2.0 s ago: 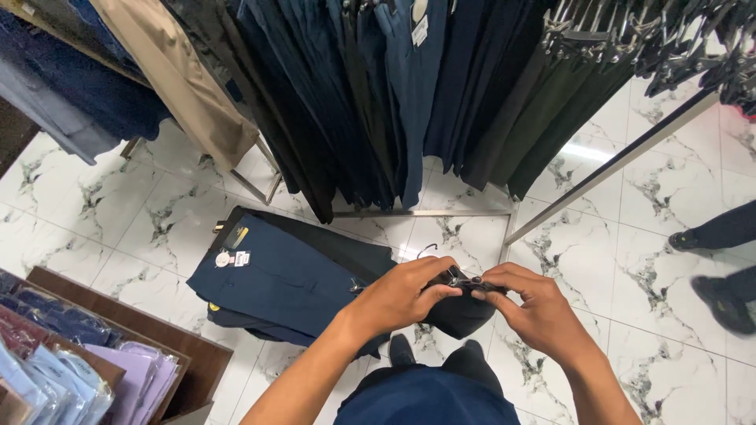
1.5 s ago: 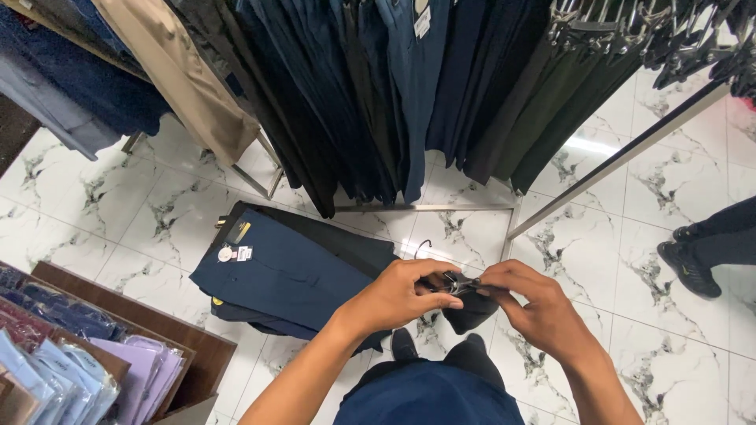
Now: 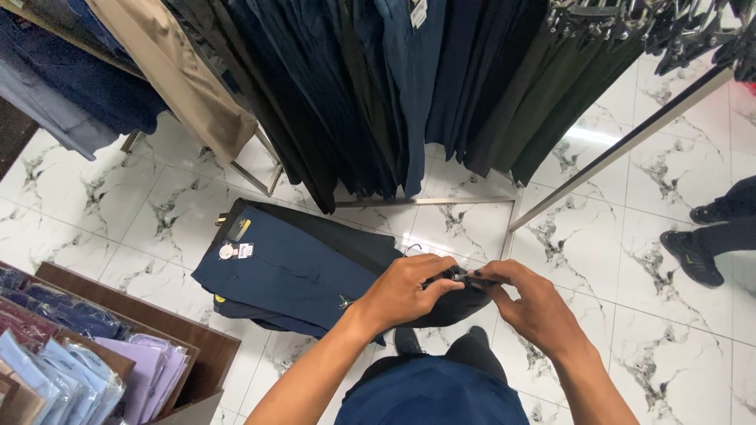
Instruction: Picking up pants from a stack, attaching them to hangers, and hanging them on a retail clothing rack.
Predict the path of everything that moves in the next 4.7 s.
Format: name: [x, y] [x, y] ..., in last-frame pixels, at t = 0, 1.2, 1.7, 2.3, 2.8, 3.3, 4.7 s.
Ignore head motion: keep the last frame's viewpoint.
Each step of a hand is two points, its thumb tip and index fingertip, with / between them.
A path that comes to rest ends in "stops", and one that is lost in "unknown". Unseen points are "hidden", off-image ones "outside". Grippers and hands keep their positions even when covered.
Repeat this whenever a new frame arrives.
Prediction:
dark grey pants on clip hanger: [458, 301] [577, 277] [694, 351] [741, 401] [745, 412] [734, 424] [631, 363]
left hand: [459, 286]/[459, 266] [489, 245]/[489, 240] [694, 317]/[672, 308] [744, 366]/[732, 353] [749, 371]/[731, 363] [739, 384]/[705, 350] [561, 362]/[534, 328]
right hand: [489, 291]/[482, 273] [690, 274]/[695, 260] [720, 293]/[669, 279] [736, 348]/[708, 313] [736, 355]/[702, 319] [729, 362]/[697, 343] [727, 343]/[708, 342]

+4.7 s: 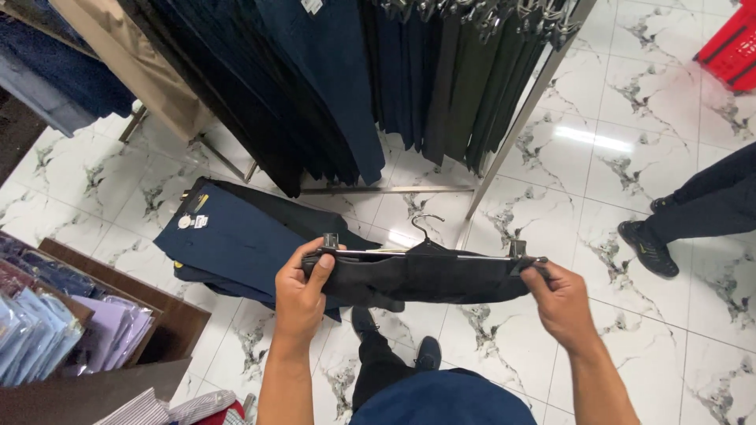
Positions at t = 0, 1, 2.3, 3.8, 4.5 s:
dark grey pants on clip hanger: [423, 276] [427, 276] [461, 261] [305, 145] [279, 47]
left hand: [330, 257]/[332, 240] [324, 257]/[328, 241] [379, 249]/[367, 226] [272, 154]/[282, 154] [244, 51]/[258, 61]
right hand: [525, 270]/[516, 271] [536, 254]/[531, 223] [587, 226]/[560, 217] [315, 125]/[315, 104] outside

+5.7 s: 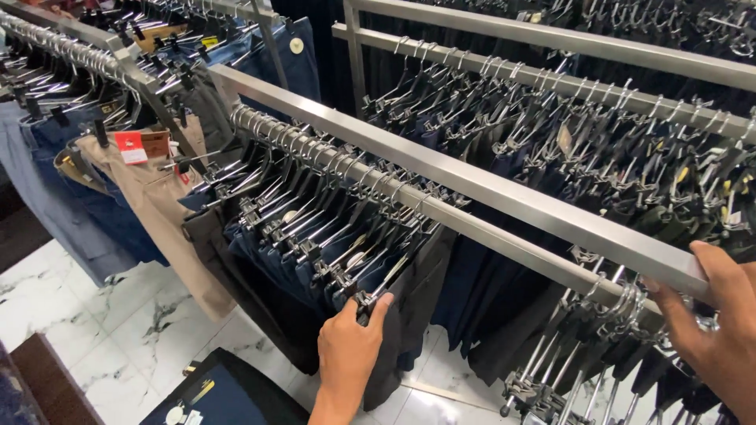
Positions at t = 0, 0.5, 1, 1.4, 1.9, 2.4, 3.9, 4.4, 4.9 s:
dark grey pants on clip hanger: [411, 295] [413, 300] [413, 309] [419, 305] [398, 322] [401, 330] [436, 356] [418, 388] [436, 411]
left hand: [388, 303]/[366, 318] [384, 303]/[365, 305] [386, 355]/[376, 353] [393, 353]/[392, 352] [350, 366]/[356, 366] [333, 371]/[338, 369] [350, 406]/outside outside outside
right hand: [656, 288]/[696, 246] [650, 290]/[696, 246] outside/[624, 401] outside [448, 347]/[448, 342] [435, 340]/[431, 348] [470, 406]/outside outside outside

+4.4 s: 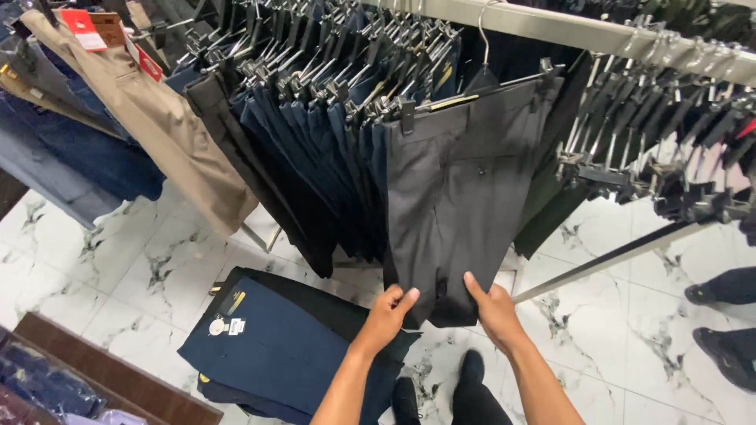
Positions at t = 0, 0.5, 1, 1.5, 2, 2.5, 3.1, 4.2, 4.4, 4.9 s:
dark grey pants on clip hanger: [458, 207] [476, 223] [460, 226] [453, 227] [454, 236] [459, 233] [467, 230] [511, 323] [515, 339] [507, 310]
left hand: [414, 289]/[395, 304] [410, 295]/[409, 316] [407, 315]/[409, 311] [398, 313]/[398, 336] [384, 304]/[369, 328] [393, 340]/[385, 362] [432, 345]/[434, 351] outside outside outside
right hand: [467, 271]/[461, 276] [536, 288]/[532, 321] [496, 304]/[484, 307] [475, 325]/[474, 327] [499, 318]/[501, 347] [487, 344]/[482, 343] [492, 346]/[490, 364] outside outside outside

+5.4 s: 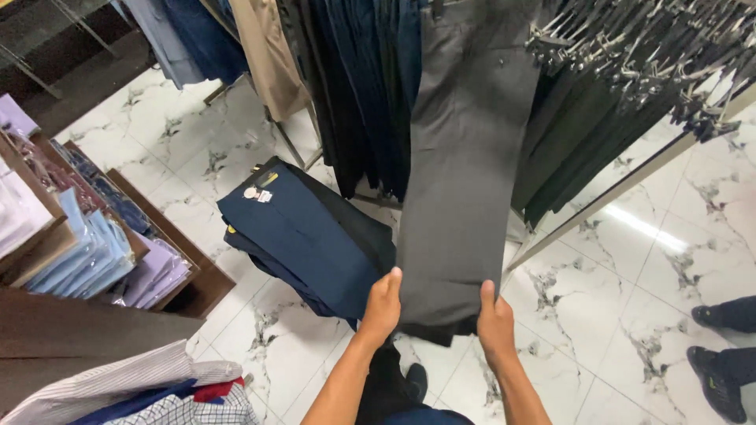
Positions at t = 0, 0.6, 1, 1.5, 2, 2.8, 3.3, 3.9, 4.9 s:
dark grey pants on clip hanger: [463, 171] [465, 181] [458, 176] [461, 181] [454, 181] [455, 187] [452, 184] [457, 186] [459, 173]
left hand: [396, 274]/[389, 297] [393, 297]/[394, 324] [407, 292]/[415, 287] [412, 309]/[421, 314] [389, 293]/[384, 321] [388, 331]/[383, 351] [378, 352]/[377, 363] [353, 331]/[339, 354] [364, 312]/[349, 331]
right hand: [489, 285]/[472, 299] [476, 305]/[463, 313] [486, 285]/[466, 296] [466, 305]/[456, 312] [487, 291]/[468, 308] [433, 345]/[423, 363] [418, 360]/[420, 388] [438, 368]/[440, 400] [458, 336]/[467, 373]

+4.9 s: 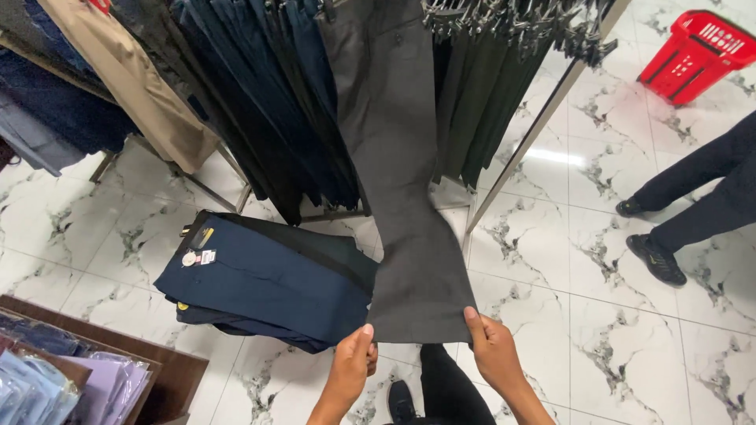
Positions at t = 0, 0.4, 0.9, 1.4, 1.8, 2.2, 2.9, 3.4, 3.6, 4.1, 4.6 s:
dark grey pants on clip hanger: [399, 159] [395, 141] [382, 104] [382, 104] [392, 104] [401, 98] [411, 118] [427, 146] [430, 148] [418, 139] [414, 148]
left hand: [370, 327]/[363, 352] [395, 292]/[394, 302] [395, 213]/[397, 221] [363, 70]/[343, 62] [400, 61]/[408, 47] [384, 34]/[399, 33] [366, 32]/[373, 45] [383, 58]/[391, 55] [384, 64]/[388, 65] [358, 76]/[358, 83] [354, 84]/[362, 88]
right hand: [468, 310]/[489, 340] [463, 262]/[482, 285] [464, 221]/[464, 235] [416, 162]/[416, 176] [397, 93]/[406, 84] [398, 71]/[405, 69] [419, 69]/[421, 74] [446, 75]/[435, 95] [448, 75]/[432, 90] [444, 97]/[444, 98] [428, 108]/[431, 124]

